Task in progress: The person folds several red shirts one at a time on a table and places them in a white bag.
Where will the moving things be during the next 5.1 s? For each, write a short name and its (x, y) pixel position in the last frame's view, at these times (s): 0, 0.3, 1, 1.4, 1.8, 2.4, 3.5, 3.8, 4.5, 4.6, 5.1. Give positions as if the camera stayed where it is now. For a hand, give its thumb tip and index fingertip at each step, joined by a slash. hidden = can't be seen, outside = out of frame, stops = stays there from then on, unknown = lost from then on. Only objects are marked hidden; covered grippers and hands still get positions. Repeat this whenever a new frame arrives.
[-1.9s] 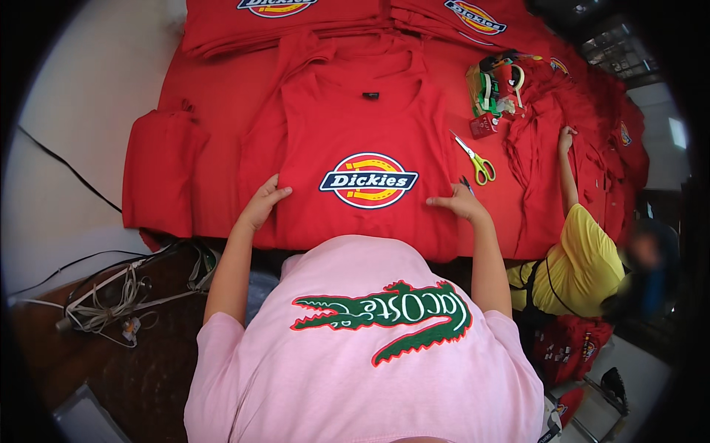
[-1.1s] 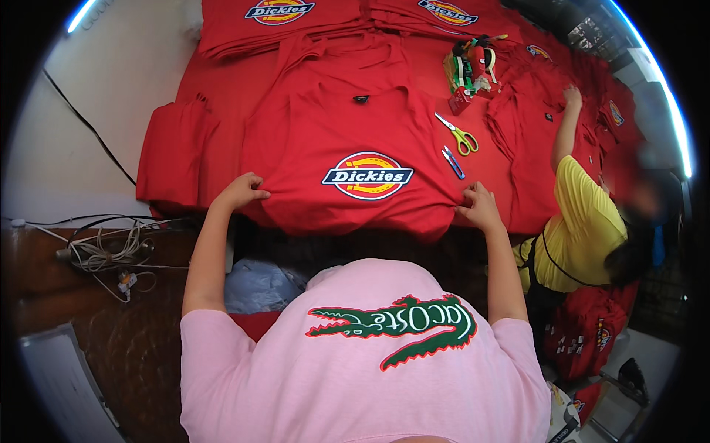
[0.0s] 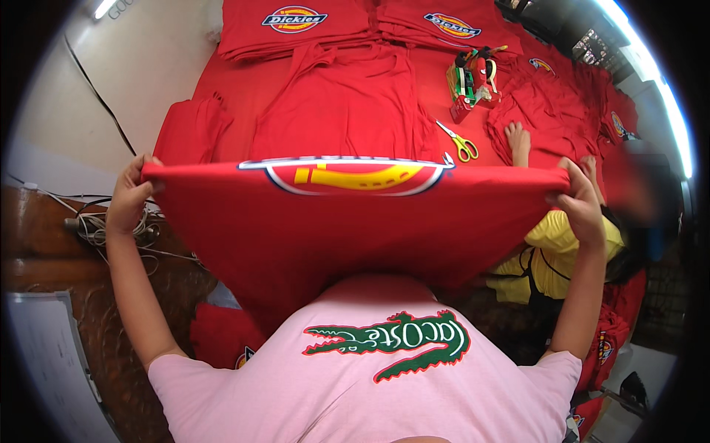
red Dickies logo tank top: (355, 205) (349, 117) (341, 165) (341, 156) stops
left hand: (155, 185)/(154, 175) (176, 78)/(175, 73) (243, 198)/(237, 191) (304, 176)/(303, 159) (303, 121)/(296, 101) (321, 146)/(312, 122) (349, 167)/(347, 138) unknown
right hand: (548, 196)/(551, 175) (532, 67)/(528, 52) (442, 213)/(441, 208) (398, 161)/(399, 144) (387, 121)/(392, 102) (363, 139)/(370, 113) (371, 139)/(379, 119) (381, 120)/(388, 97) (376, 143)/(381, 123) (367, 155)/(367, 133) (379, 136)/(381, 112)

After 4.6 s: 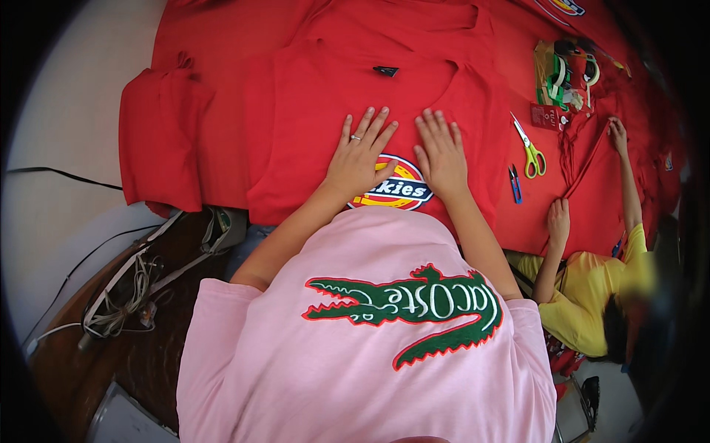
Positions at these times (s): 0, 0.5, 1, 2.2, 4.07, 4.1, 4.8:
left hand: (395, 161)/(395, 123) (339, 105)/(320, 66) unknown
right hand: (417, 147)/(421, 117) (435, 121)/(444, 89) (431, 136)/(452, 108) (452, 163)/(459, 134) (432, 147)/(413, 118) (430, 147)/(410, 118) (449, 153)/(448, 127)

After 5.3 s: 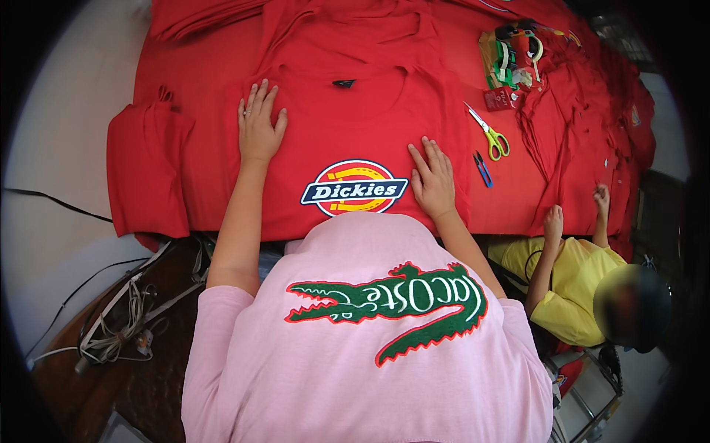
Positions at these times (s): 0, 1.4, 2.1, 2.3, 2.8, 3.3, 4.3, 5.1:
red Dickies logo tank top: (352, 153) (352, 153) (371, 148) (420, 170) (418, 181) (408, 173) stops
left hand: (283, 109)/(275, 85) (270, 188)/(265, 163) (278, 229)/(286, 204) (296, 247)/(308, 227) (413, 222)/(415, 201) (399, 151)/(399, 145) (310, 113)/(302, 109) (349, 179)/(331, 153)
right hand: (417, 170)/(413, 145) (445, 225)/(458, 222) (490, 191)/(492, 198) (527, 207)/(528, 213) (492, 231)/(496, 211) (490, 226)/(494, 209) (463, 97)/(464, 90) (443, 181)/(458, 147)

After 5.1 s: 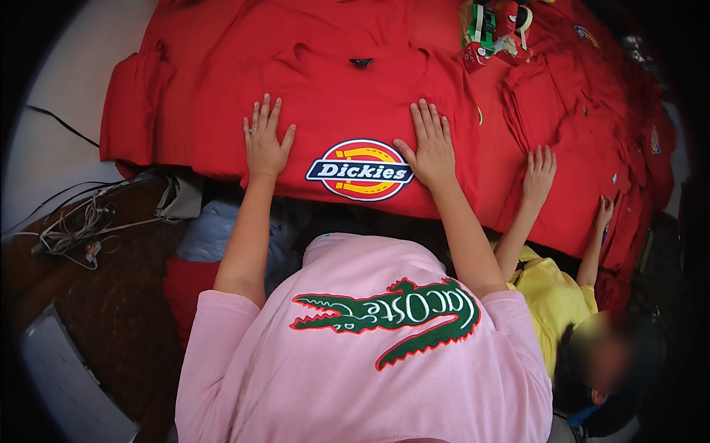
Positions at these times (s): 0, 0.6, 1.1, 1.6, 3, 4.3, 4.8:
small white sticker: hidden hidden hidden hidden hidden (537, 64) (398, 113)
right hand: (396, 140)/(417, 105) (472, 152)/(476, 131) (488, 136)/(492, 122) (487, 136)/(494, 117) (533, 51)/(536, 51) (535, 60)/(552, 62) (402, 110)/(402, 100)

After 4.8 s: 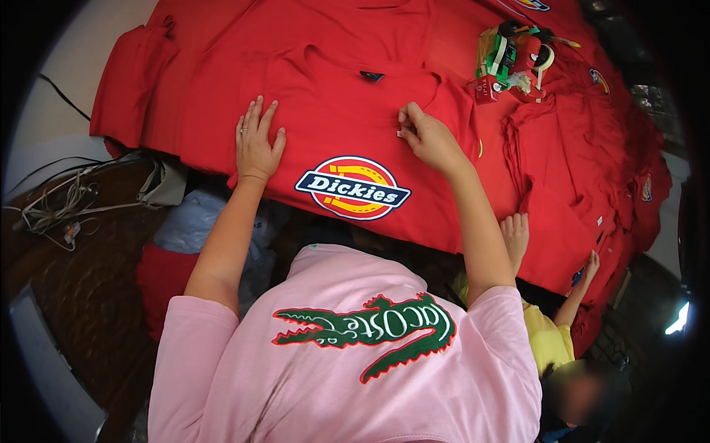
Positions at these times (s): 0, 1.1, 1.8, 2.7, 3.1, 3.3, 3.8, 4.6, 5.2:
red Dickies logo tank top: (358, 147) (355, 138) (339, 144) (312, 248) (364, 371) (368, 411) (379, 421) (390, 409) (390, 409)
small white sticker: (399, 133) (397, 124) hidden (352, 276) (352, 383) (351, 434) hidden hidden hidden
left hand: (281, 129)/(275, 101) (284, 125)/(272, 99) (262, 153)/(287, 141) (315, 128)/(334, 140) (420, 340)/(413, 344) (424, 418)/(426, 417) (371, 385)/(371, 380) (271, 253)/(273, 246) (284, 204)/(289, 202)
right hand: (404, 131)/(406, 121) (441, 233)/(450, 237) (429, 227)/(421, 217) (339, 321)/(357, 299) (337, 400)/(356, 391) (332, 433)/(350, 429) (365, 424)/(371, 428) (429, 407)/(433, 420) (393, 351)/(401, 365)

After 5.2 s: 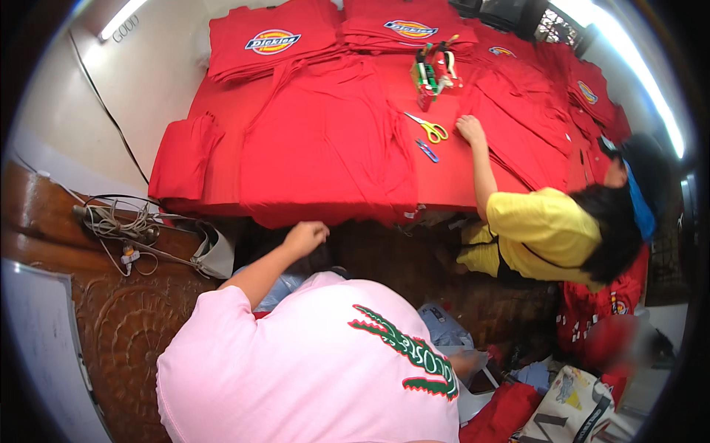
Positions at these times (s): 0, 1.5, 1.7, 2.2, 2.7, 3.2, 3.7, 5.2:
plain red tank top: (327, 150) (306, 150) (322, 157) stops
blue thread snips: (427, 152) (427, 159) (428, 166) (412, 161) stops
left hand: (323, 233)/(326, 233) (238, 147)/(235, 144) (270, 133)/(267, 128) (246, 203)/(248, 199) (279, 266)/(282, 267) (297, 293)/(302, 294) (312, 305)/(320, 306) (258, 263)/(287, 249)
right hand: (473, 354)/(488, 362) (424, 162)/(431, 155) (423, 168)/(427, 158) (414, 169)/(421, 159) (412, 164)/(416, 155) (411, 162)/(414, 153) stops

